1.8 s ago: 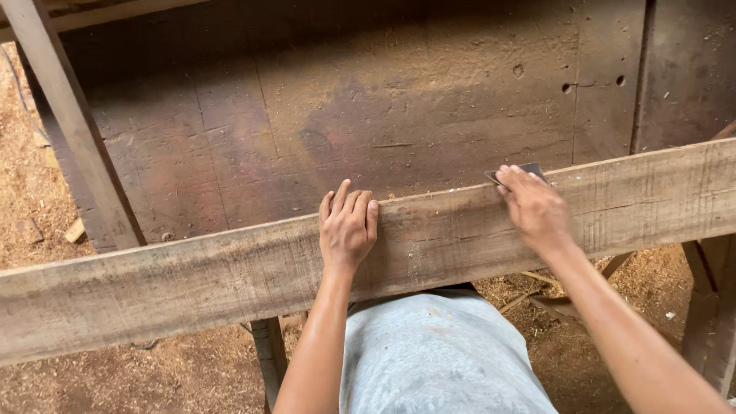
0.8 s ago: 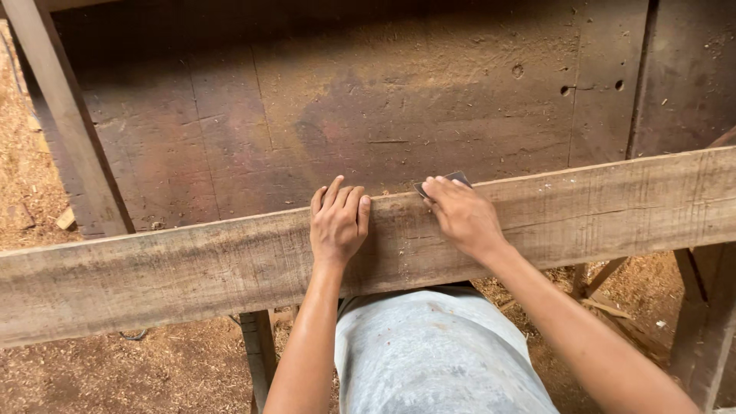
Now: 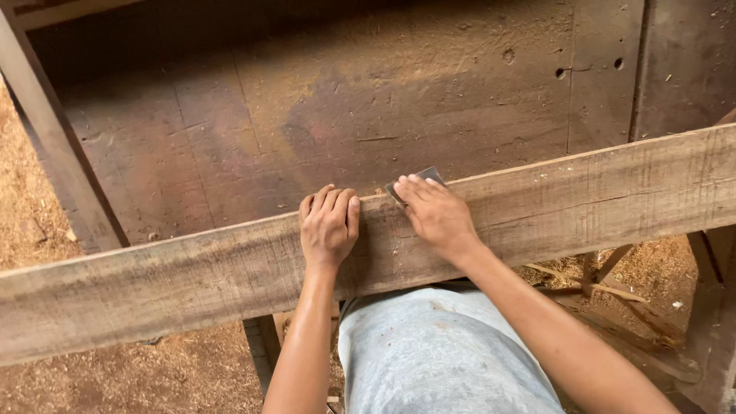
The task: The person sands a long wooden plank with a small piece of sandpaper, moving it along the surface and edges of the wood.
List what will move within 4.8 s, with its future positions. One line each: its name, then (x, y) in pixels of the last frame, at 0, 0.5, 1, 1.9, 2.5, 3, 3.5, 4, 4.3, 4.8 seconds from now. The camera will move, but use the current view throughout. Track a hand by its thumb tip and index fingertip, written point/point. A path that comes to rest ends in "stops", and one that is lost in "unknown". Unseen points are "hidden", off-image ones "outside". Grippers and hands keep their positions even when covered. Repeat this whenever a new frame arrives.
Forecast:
small dark piece of sandpaper: (415, 186) (441, 176) (485, 173) (387, 176) (439, 165) (437, 172) (412, 177) (386, 188) (441, 169) (392, 185)
left hand: (352, 199)/(348, 193) (348, 199)/(345, 188) (344, 203)/(339, 186) (336, 206)/(327, 188) (332, 205)/(325, 191) (335, 203)/(330, 189) (342, 199)/(338, 189) (345, 198)/(340, 190) (348, 197)/(343, 190) (359, 197)/(356, 185)
right hand: (420, 187)/(409, 181) (430, 182)/(424, 182) (454, 177)/(450, 181) (392, 191)/(385, 178) (419, 177)/(414, 172) (406, 178)/(405, 167) (405, 180)/(402, 173) (392, 188)/(383, 180) (423, 176)/(422, 176) (394, 196)/(388, 178)

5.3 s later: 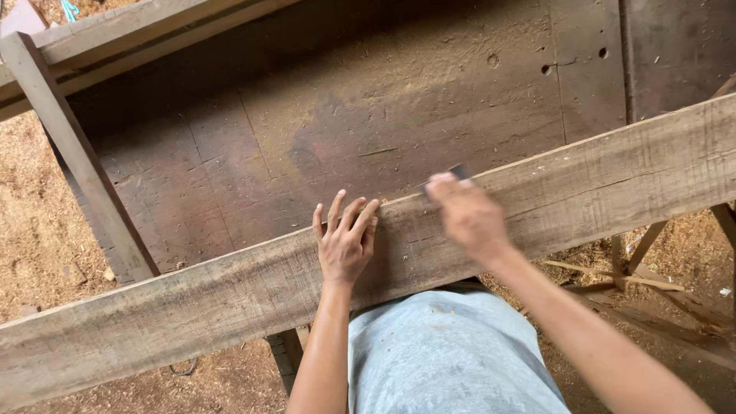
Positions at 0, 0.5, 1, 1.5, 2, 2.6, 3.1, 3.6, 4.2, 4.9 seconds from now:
small dark piece of sandpaper: (446, 182) (496, 170) (466, 179) (439, 210) (428, 211) (397, 222) (397, 215) (375, 238) (403, 220) (379, 247)
left hand: (374, 219)/(375, 202) (375, 216)/(376, 200) (373, 216)/(373, 202) (365, 217)/(362, 204) (361, 216)/(360, 209) (338, 229)/(335, 212) (325, 233)/(322, 215) stops
right hand: (437, 196)/(424, 186) (472, 181)/(463, 169) (465, 198)/(454, 182) (432, 221)/(428, 205) (420, 225)/(414, 211) (394, 231)/(395, 222) (390, 241)/(380, 228) (378, 258)/(371, 240) (391, 241)/(383, 229) (384, 255)/(379, 242)

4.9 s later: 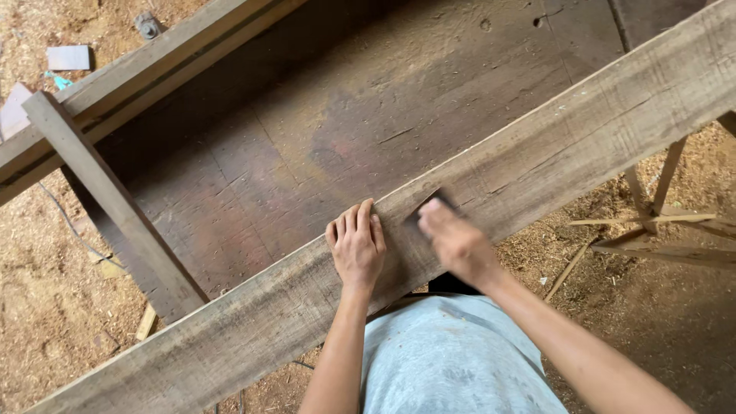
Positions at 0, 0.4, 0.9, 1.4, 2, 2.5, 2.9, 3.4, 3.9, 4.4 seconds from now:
small dark piece of sandpaper: (430, 213) (433, 232) (468, 206) (456, 238) (447, 245) (481, 207) (476, 202) (424, 222) (457, 170) (417, 190)
left hand: (372, 216)/(366, 200) (371, 215)/(365, 198) (371, 215)/(364, 200) (370, 213)/(364, 198) (381, 220)/(377, 196) (388, 226)/(381, 198) (388, 228)/(381, 200) (377, 222)/(373, 196) (378, 223)/(373, 197) (382, 225)/(370, 195)
right hand: (437, 218)/(429, 208) (450, 231)/(430, 225) (456, 230)/(445, 219) (462, 236)/(458, 245) (447, 236)/(447, 231) (457, 219)/(457, 226) (450, 218)/(445, 225) (421, 212)/(421, 213) (435, 181)/(430, 187) (412, 188)/(411, 190)

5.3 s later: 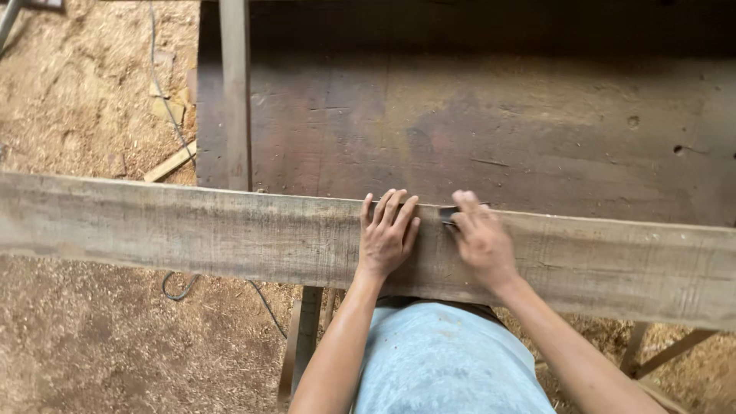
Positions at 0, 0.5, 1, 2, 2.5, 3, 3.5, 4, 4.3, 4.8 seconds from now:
small dark piece of sandpaper: (460, 214) (452, 200) (450, 201) (432, 202) (442, 204) (421, 202) (387, 200) (417, 196) (403, 193) (416, 194)
left hand: (416, 220)/(412, 197) (396, 221)/(390, 197) (370, 216)/(361, 192) (370, 215)/(362, 192) (370, 216)/(363, 194) (369, 214)/(362, 190) (362, 216)/(358, 192) stops
right hand: (451, 224)/(452, 214) (453, 220)/(443, 210) (454, 211)/(446, 203) (437, 207)/(430, 203) (439, 205)/(431, 201) (424, 212)/(416, 205) (406, 210)/(398, 197) (410, 208)/(403, 196) (401, 209)/(402, 191) (421, 210)/(405, 200)

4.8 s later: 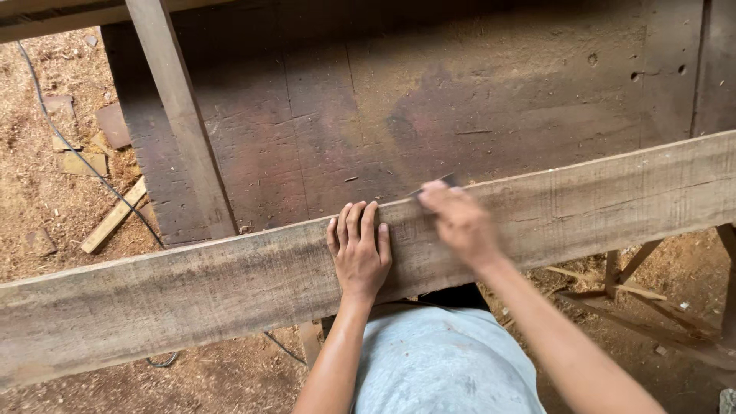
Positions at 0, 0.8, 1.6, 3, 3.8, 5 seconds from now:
small dark piece of sandpaper: (435, 190) (448, 195) (459, 183) (461, 182) (436, 185) (368, 200)
left hand: (383, 225)/(371, 203) (384, 224)/(374, 204) (384, 224)/(373, 203) (373, 228)/(365, 206) (366, 232)/(351, 209) (343, 232)/(336, 215)
right hand: (444, 204)/(425, 198) (464, 190)/(438, 196) (459, 189)/(455, 192) (444, 202)/(432, 183) (432, 197)/(418, 181) (386, 224)/(369, 201)

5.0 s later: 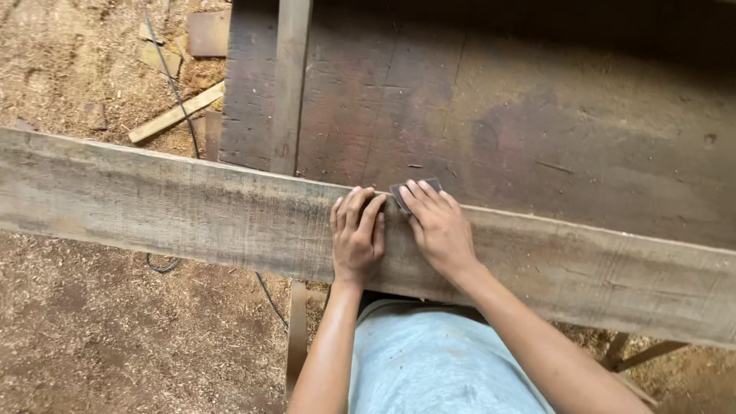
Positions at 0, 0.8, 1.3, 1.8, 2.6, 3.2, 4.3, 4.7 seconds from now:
small dark piece of sandpaper: (416, 193) (504, 211) (476, 220) (520, 223) (507, 224) (528, 226) (532, 232) (519, 232)
left hand: (382, 215)/(381, 196) (407, 222)/(404, 192) (410, 221)/(409, 191) (411, 221)/(408, 192) (419, 225)/(417, 191) (423, 226)/(424, 194) stops
right hand: (425, 223)/(418, 195) (482, 228)/(478, 212) (478, 226)/(476, 216) (489, 226)/(494, 216) (488, 228)/(487, 210) (491, 231)/(487, 221) (497, 238)/(495, 228) (484, 240)/(483, 234)

